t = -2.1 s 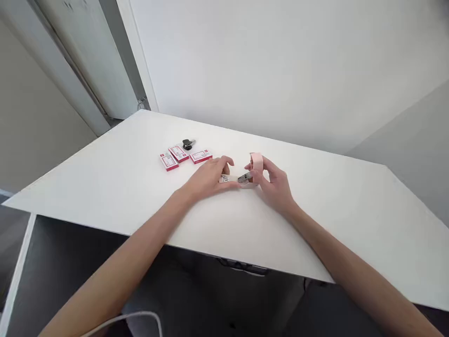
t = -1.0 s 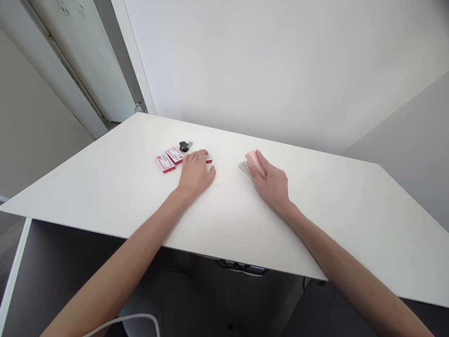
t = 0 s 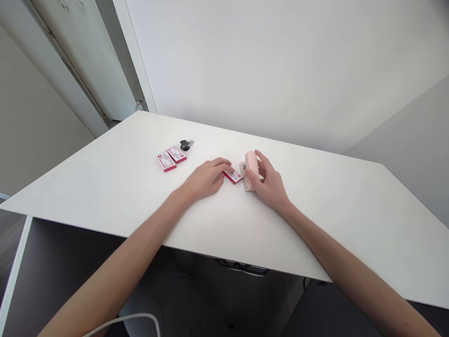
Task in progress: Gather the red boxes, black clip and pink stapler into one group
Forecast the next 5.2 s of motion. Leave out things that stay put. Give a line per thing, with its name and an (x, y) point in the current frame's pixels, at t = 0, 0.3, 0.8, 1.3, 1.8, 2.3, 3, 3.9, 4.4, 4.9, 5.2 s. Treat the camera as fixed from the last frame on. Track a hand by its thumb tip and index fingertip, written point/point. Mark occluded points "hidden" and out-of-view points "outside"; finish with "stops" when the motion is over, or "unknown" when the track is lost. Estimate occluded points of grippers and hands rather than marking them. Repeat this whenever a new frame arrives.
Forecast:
pink stapler: (251, 170) (248, 173) (248, 172) (248, 172) (248, 172) (248, 172) (244, 172) stops
red and white box: (234, 175) (234, 177) (231, 186) stops
red and white box: (176, 154) (176, 154) (173, 152) (185, 155) (197, 157) (231, 169) (235, 172) (231, 184) stops
red and white box: (166, 162) (166, 162) (166, 162) (173, 157) (194, 164) (218, 172) (228, 170) (231, 173) stops
left hand: (223, 176)/(235, 174) (225, 175)/(234, 168) (207, 164)/(198, 147) (206, 163)/(200, 147) (202, 160)/(193, 149) (236, 180)/(227, 156) (249, 188)/(237, 150) (226, 170)/(223, 155) (220, 158)/(216, 155) (224, 159)/(224, 160) (224, 156)/(222, 158)
right hand: (247, 170)/(254, 150) (244, 172)/(250, 151) (252, 165)/(253, 152) (252, 164)/(251, 153) (252, 164)/(250, 154) (258, 161)/(250, 155) (253, 162)/(246, 153) (250, 164)/(243, 154) (246, 166)/(242, 153) (243, 169)/(244, 153) (244, 169)/(244, 153)

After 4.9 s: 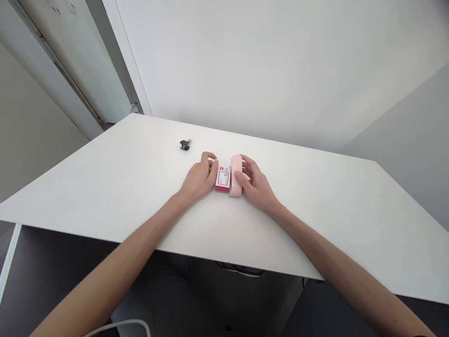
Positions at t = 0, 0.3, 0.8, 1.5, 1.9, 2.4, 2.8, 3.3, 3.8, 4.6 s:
black binder clip: (185, 145) (185, 145) (185, 145) (185, 145) (189, 147) (214, 157) (220, 158) (222, 159) (222, 159) (222, 163)
left hand: (218, 161)/(217, 162) (217, 158)/(216, 161) (220, 159)/(219, 158) (198, 164)/(194, 147) (201, 163)/(195, 147) (200, 172)/(212, 153) (209, 169)/(220, 161) (208, 170)/(220, 164) (215, 164)/(217, 163) (211, 167)/(218, 165)

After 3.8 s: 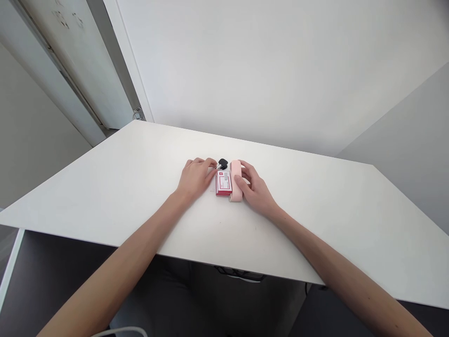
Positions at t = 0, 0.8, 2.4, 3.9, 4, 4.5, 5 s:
pink stapler: (236, 181) (235, 182) (232, 193) (325, 204) (326, 202) (327, 189) (325, 189)
red and white box: (224, 195) (224, 195) (219, 205) hidden (307, 201) stops
red and white box: (224, 192) (224, 192) (219, 201) hidden (306, 197) stops
red and white box: (224, 181) (224, 181) (219, 192) hidden (306, 192) (312, 188) (312, 188)
black binder clip: (222, 164) (220, 168) (191, 191) hidden hidden (327, 182) (327, 182)
left hand: (216, 169)/(218, 168) (212, 171)/(218, 170) (184, 180)/(190, 168) (188, 178)/(190, 170) stops
right hand: (236, 175)/(236, 161) (236, 177)/(236, 162) (226, 176)/(218, 167) (296, 181)/(290, 175) (306, 181)/(300, 171) (331, 186)/(322, 181) (338, 172)/(325, 170)

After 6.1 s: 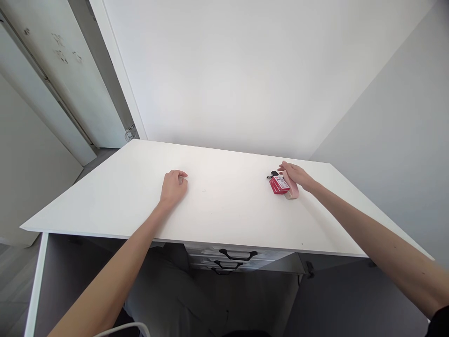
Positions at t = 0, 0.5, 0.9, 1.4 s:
right hand: (283, 161)/(278, 169) (283, 160)/(278, 166) (301, 168)/(292, 171) (298, 197)/(295, 189)

